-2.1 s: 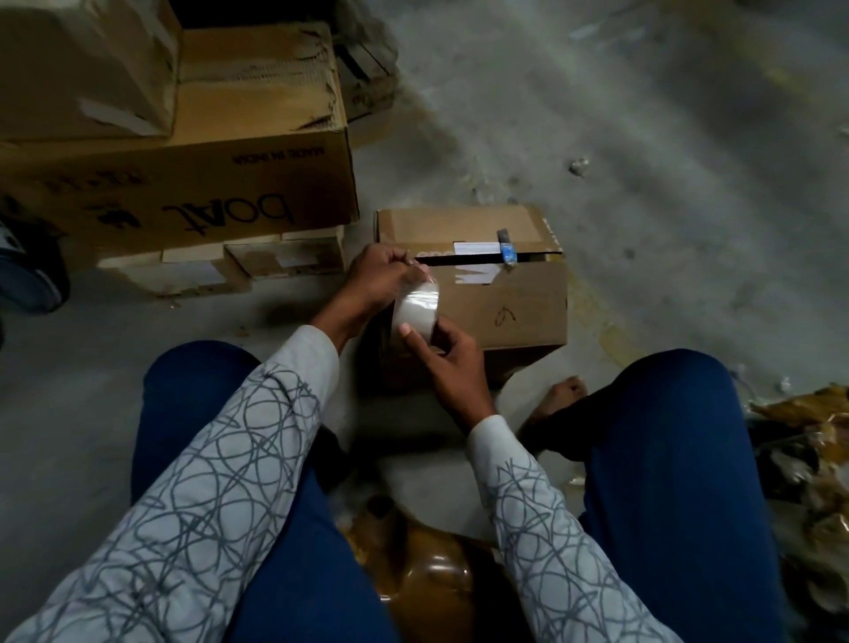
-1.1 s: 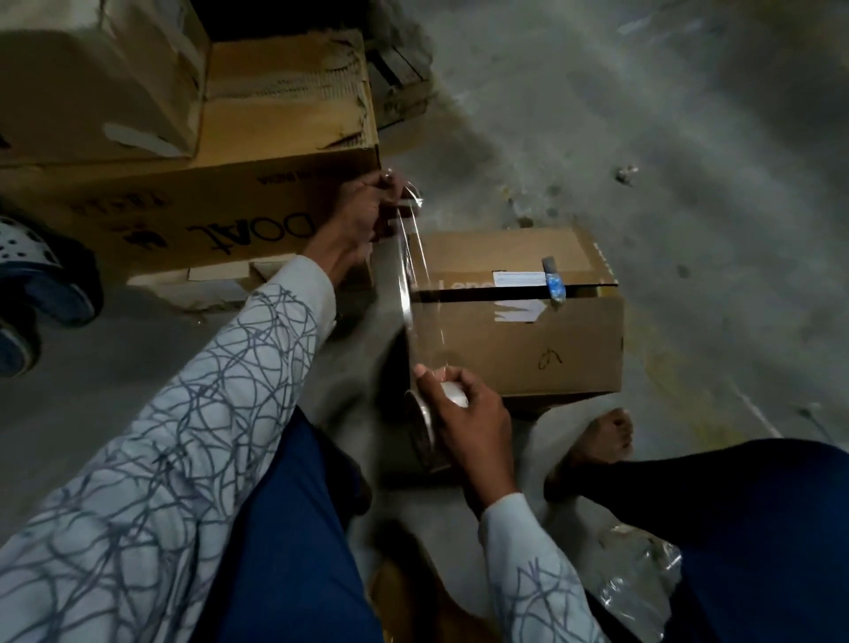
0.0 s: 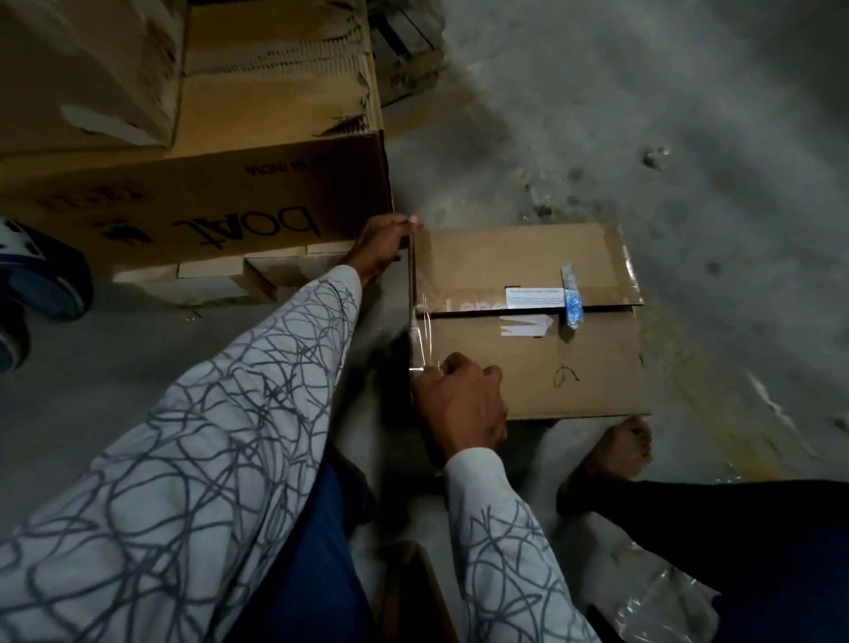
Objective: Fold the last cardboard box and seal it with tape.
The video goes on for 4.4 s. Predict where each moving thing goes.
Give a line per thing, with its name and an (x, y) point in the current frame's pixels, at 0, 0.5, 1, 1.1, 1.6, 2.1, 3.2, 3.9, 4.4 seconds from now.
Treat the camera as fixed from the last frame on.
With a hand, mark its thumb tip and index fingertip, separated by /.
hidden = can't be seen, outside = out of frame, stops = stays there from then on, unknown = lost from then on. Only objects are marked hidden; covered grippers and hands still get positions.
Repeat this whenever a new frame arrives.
small brown cardboard box with white label: (527, 322) (527, 322) (536, 324) (532, 318) (533, 314) (531, 319) (508, 323) stops
roll of clear packing tape: (435, 411) (433, 404) (433, 418) (433, 424) (433, 452) (433, 480) (437, 479) (448, 498) (443, 517)
blue-handled cutter blade: (572, 298) (572, 298) (572, 298) (572, 298) (572, 298) (572, 298) (572, 298) (572, 298) (528, 357)
left hand: (417, 222)/(423, 232) (405, 198)/(396, 200) (466, 284)/(447, 237) (464, 275)/(444, 228) (453, 299)/(429, 256) (449, 298)/(428, 257) (431, 427)/(440, 443) (449, 457)/(452, 457) (449, 472)/(449, 476)
right hand: (435, 362)/(437, 364) (420, 353)/(445, 360) (435, 367)/(456, 376) (427, 363)/(452, 369) (426, 347)/(439, 367) (439, 427)/(444, 431) (435, 463)/(449, 432) (549, 310)/(585, 300) (530, 352)/(539, 357)

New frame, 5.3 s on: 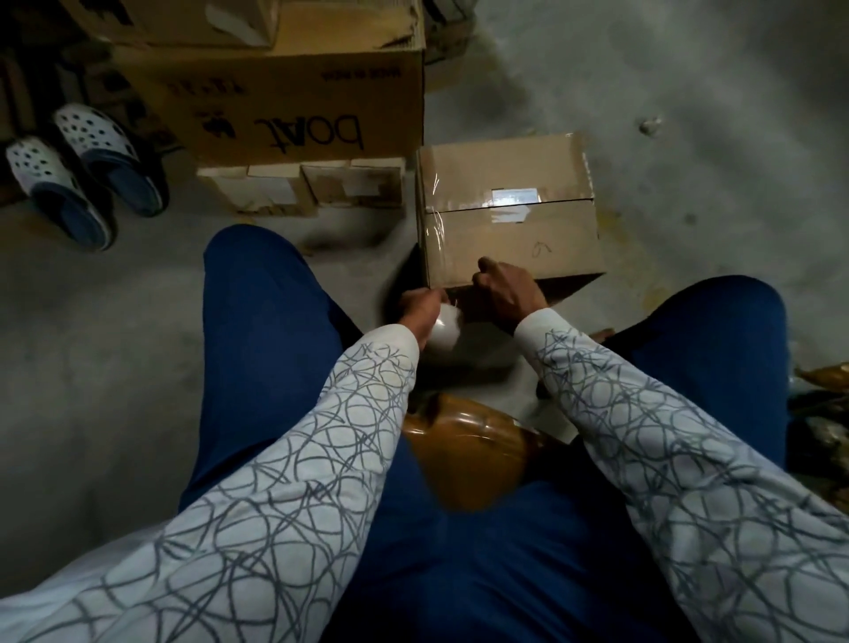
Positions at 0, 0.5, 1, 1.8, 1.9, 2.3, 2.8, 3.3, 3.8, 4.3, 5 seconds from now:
roll of clear packing tape: (443, 327) (434, 330) (446, 340) (448, 302) (453, 293) (466, 307) (460, 330) (471, 320) (513, 346) (544, 286) (589, 195)
blue-handled cutter blade: (467, 290) (479, 272) (439, 253) (479, 259) (481, 263) (487, 280) (496, 302) (505, 326) hidden hidden hidden
left hand: (447, 298)/(446, 300) (446, 306)/(445, 313) (446, 302)/(448, 313) (446, 270)/(438, 273) (452, 264)/(444, 266) (465, 266)/(464, 264) (453, 227)/(454, 230) (426, 211)/(429, 215) (476, 208)/(474, 211) (405, 187)/(401, 189) (435, 191)/(426, 200)
right hand: (477, 290)/(481, 283) (488, 287)/(496, 268) (441, 295)/(438, 283) (471, 244)/(464, 274) (463, 255)/(459, 286) (470, 294)/(471, 313) (472, 316)/(465, 331) (475, 304)/(474, 328) (505, 310)/(521, 330) (512, 259)/(548, 286) (561, 175)/(581, 172)

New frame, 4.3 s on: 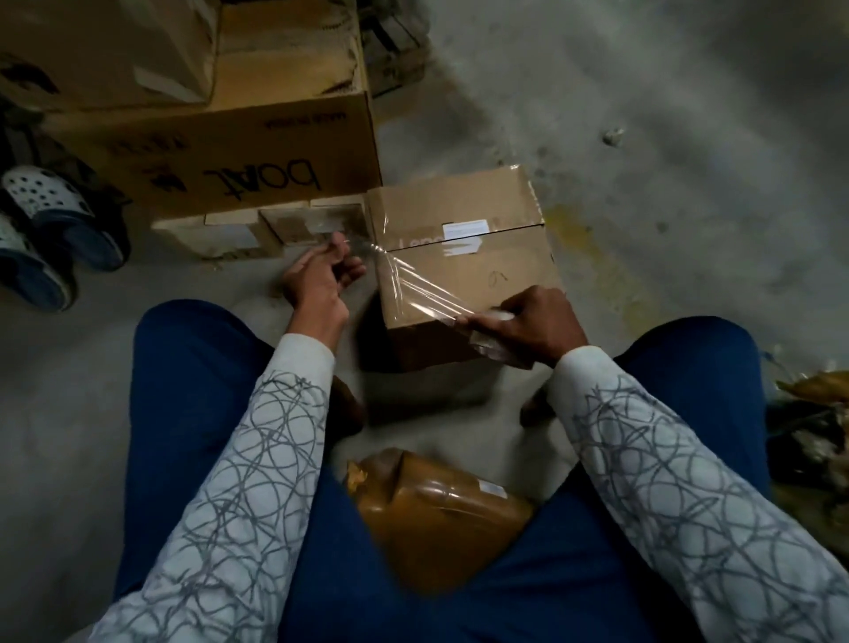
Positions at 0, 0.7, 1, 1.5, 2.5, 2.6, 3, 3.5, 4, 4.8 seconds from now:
roll of clear packing tape: (500, 337) (544, 232) (533, 225) (528, 221) (542, 221) (544, 222) (526, 223) (536, 209) (537, 199) (574, 202)
blue-handled cutter blade: hidden hidden hidden hidden hidden hidden hidden (532, 172) (546, 168) (566, 163)
left hand: (348, 244)/(344, 246) (386, 237)/(379, 246) (384, 238)/(380, 246) (379, 238)/(375, 247) (390, 240)/(381, 247) (395, 238)/(373, 248) (391, 243)/(382, 262) (497, 262)/(466, 227) (543, 261)/(499, 217) (532, 258)/(512, 225)
right hand: (463, 313)/(506, 335) (512, 214)/(534, 208) (512, 191)/(531, 183) (502, 194)/(528, 177) (526, 185)/(543, 169) (525, 188)/(545, 169) (499, 214)/(529, 181) (515, 163)/(533, 202) (519, 186)/(544, 202) (546, 192)/(556, 171)

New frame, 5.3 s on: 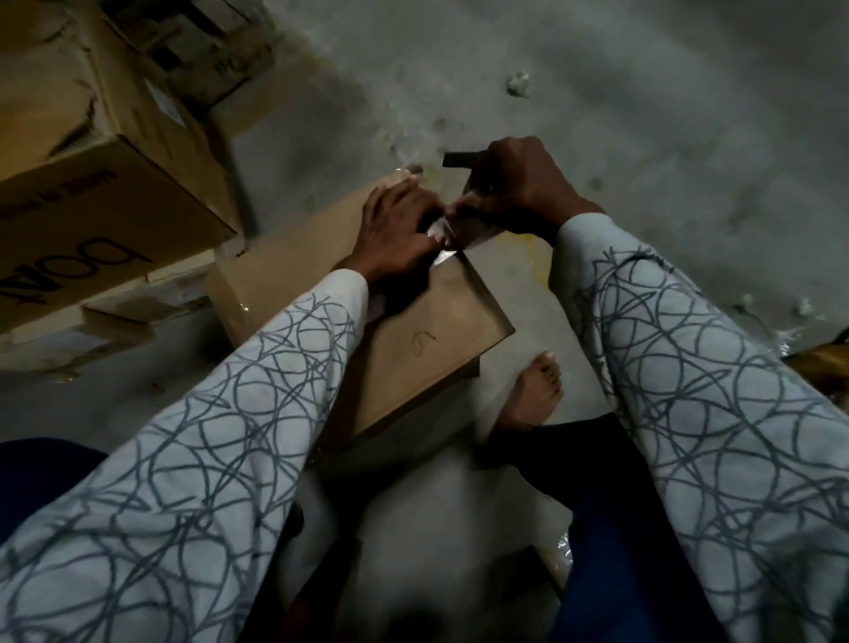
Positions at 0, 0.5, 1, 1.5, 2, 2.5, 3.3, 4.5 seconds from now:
small brown cardboard box with white label: (367, 312) (383, 313) (380, 317) (378, 322) (376, 324) (378, 324) (368, 310) (370, 321)
roll of clear packing tape: (475, 219) (486, 215) (495, 204) (494, 211) (497, 212) (496, 208) (480, 198) (458, 174)
blue-handled cutter blade: (464, 160) (474, 163) (541, 231) (483, 264) (480, 262) (497, 272) (491, 280) (478, 263)
left hand: (441, 235)/(442, 209) (460, 227)/(440, 211) (446, 232)/(451, 224) (457, 233)/(463, 228) (454, 242)/(449, 210) (456, 244)/(455, 209) (447, 244)/(443, 213) (453, 187)/(455, 186)
right hand: (458, 212)/(466, 195) (478, 208)/(476, 186) (550, 242)/(563, 211) (493, 265)/(492, 254) (490, 266)/(486, 250) (502, 266)/(500, 258) (493, 269)/(495, 266) (480, 259)/(483, 253)

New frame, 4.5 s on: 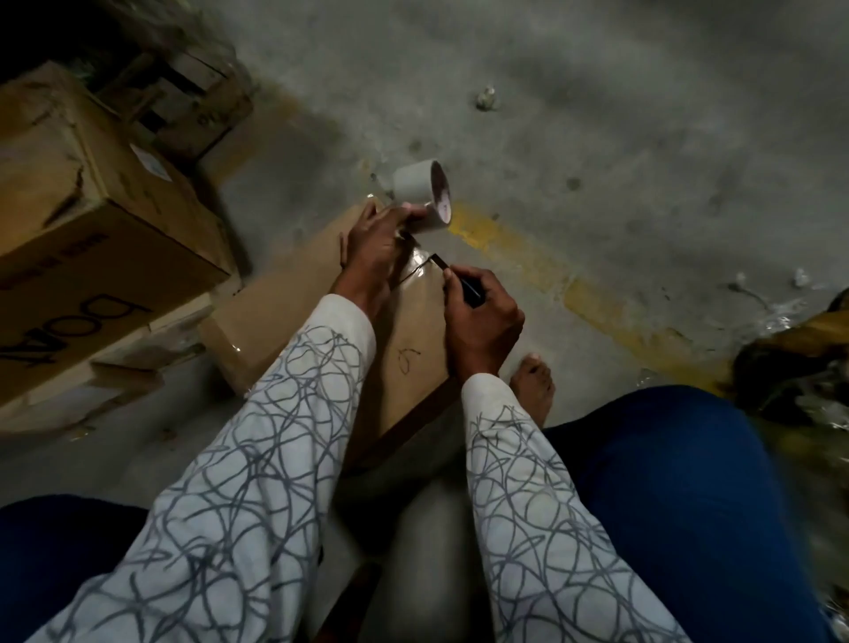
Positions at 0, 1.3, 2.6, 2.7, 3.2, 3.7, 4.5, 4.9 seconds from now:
roll of clear packing tape: (423, 195) (346, 607) (557, 402) (544, 382) (505, 361) (515, 366) (508, 323) (515, 335)
blue-handled cutter blade: (454, 276) (410, 348) stops
left hand: (419, 207)/(423, 206) (255, 598)/(269, 599) (368, 211)/(355, 220) (370, 200)/(357, 204) (351, 146)/(329, 165) (377, 246)/(360, 245) (373, 187)/(357, 196) (352, 188)/(322, 164)
right hand: (454, 272)/(457, 265) (320, 636)/(343, 601) (520, 345)/(526, 352) (517, 315)/(524, 327) (481, 318)/(498, 325) (479, 329)/(502, 340) (480, 293)/(498, 288) (485, 293)/(510, 277)

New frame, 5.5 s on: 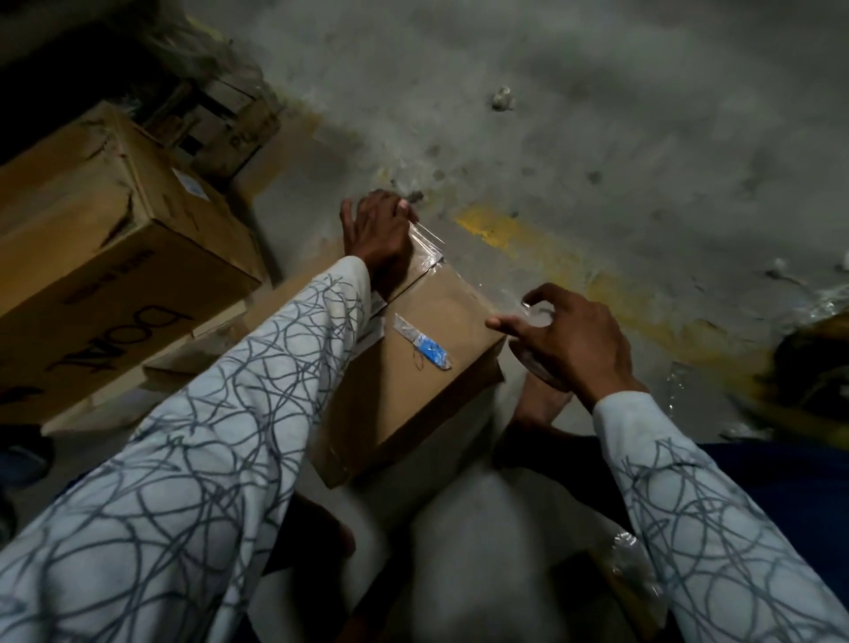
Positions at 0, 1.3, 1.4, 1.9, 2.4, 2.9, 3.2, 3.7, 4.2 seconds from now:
roll of clear packing tape: (539, 345) (545, 371) (535, 371) (525, 414) (544, 385) (531, 394) (527, 400) (552, 412) (561, 441)
blue-handled cutter blade: (423, 343) (423, 343) (429, 347) (461, 352) (591, 293) (515, 309) (511, 310) (520, 302) (561, 355)
left hand: (393, 205)/(411, 220) (379, 282)/(397, 283) (375, 370)/(393, 369) (515, 439)/(495, 416) (538, 340)/(515, 360) (514, 358)/(487, 366) (515, 357)/(522, 352) (523, 373)/(543, 378) (550, 403)/(562, 413)
right hand: (485, 315)/(522, 301) (445, 352)/(466, 335) (422, 396)/(437, 366) (460, 377)/(469, 355) (579, 312)/(564, 308) (501, 341)/(507, 331) (497, 352)/(510, 324) (500, 337)/(517, 314) (599, 357)/(569, 344)

